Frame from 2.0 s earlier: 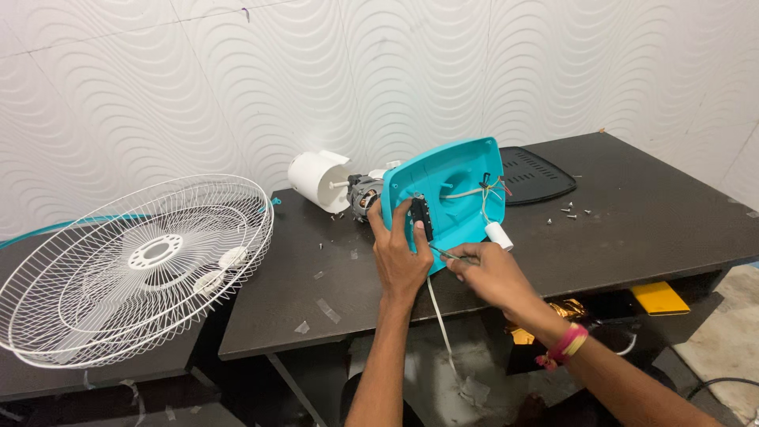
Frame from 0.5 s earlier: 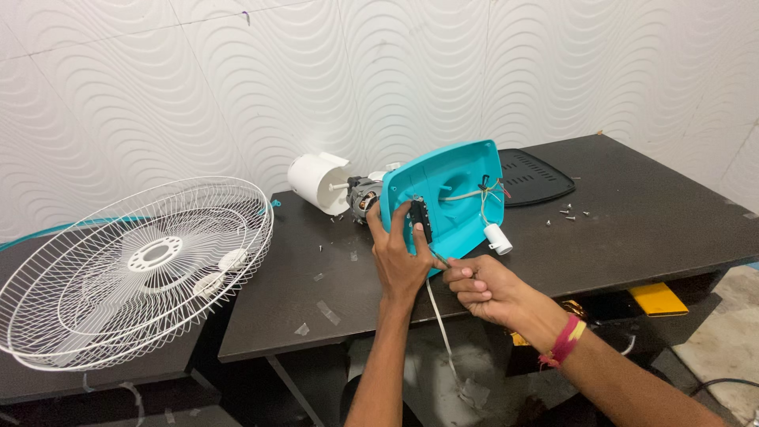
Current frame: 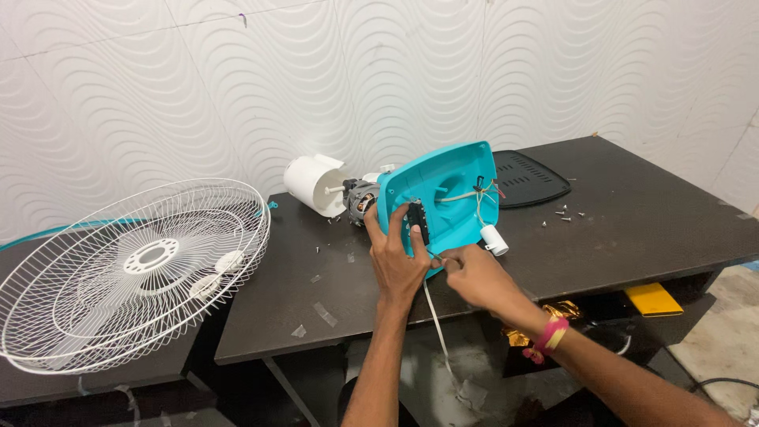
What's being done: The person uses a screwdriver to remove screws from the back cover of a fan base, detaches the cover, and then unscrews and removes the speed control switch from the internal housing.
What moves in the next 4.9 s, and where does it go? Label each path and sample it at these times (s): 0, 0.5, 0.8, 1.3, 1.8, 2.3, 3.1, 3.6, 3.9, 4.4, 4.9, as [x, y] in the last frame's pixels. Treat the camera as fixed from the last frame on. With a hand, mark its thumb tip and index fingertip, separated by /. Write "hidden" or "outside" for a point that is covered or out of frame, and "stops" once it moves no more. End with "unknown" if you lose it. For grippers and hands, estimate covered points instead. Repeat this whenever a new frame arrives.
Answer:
green-handled screwdriver: [441, 260] [434, 253] [443, 255] [463, 275] [442, 257] [433, 253] [446, 256] [436, 253] stops
right hand: [448, 261]/[436, 264] [456, 277]/[446, 249] [455, 257]/[455, 266] [456, 263]/[436, 265] [447, 256]/[437, 256] [451, 274]/[446, 247] [456, 257]/[453, 254] [456, 279]/[445, 251] [464, 280]/[443, 248] [447, 262]/[453, 259] [459, 271]/[443, 249]

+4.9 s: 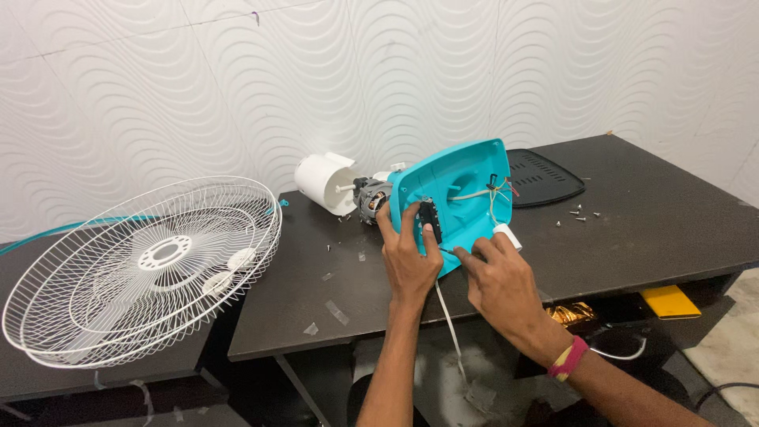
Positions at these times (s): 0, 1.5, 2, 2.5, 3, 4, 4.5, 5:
green-handled screwdriver: [451, 253] [450, 253] [453, 254] [459, 256] [450, 254] [455, 256] [473, 258] [453, 253]
right hand: [471, 270]/[455, 249] [464, 263]/[463, 256] [461, 260]/[469, 254] [458, 262]/[468, 249] [464, 267]/[460, 257] [460, 262]/[470, 259] [466, 255]/[468, 247] [440, 248]/[446, 244]

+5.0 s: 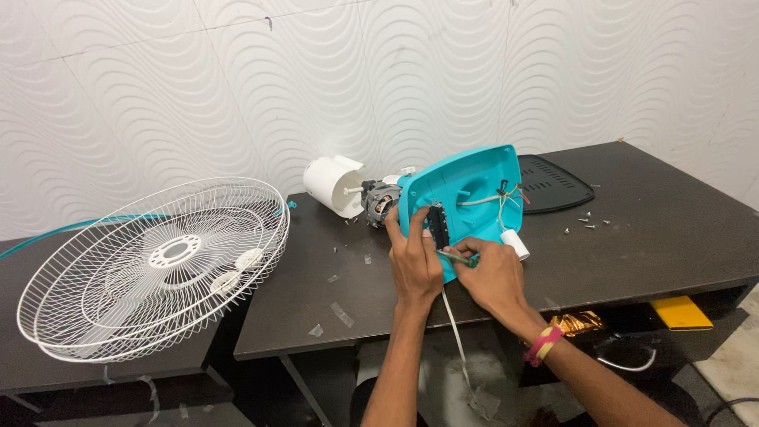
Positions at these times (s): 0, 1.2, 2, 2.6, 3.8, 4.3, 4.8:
green-handled screwdriver: [460, 259] [455, 268] [563, 219] [592, 213] [634, 204] [590, 217] [583, 220]
left hand: [424, 232]/[426, 208] [422, 228]/[426, 207] [442, 233]/[425, 207] [429, 227]/[424, 208] [417, 236]/[422, 205] stops
right hand: [447, 253]/[453, 249] [445, 258]/[451, 253] [546, 219]/[555, 216] [581, 222]/[590, 227] [618, 210]/[607, 212] [581, 230]/[582, 226] [575, 233]/[574, 229]

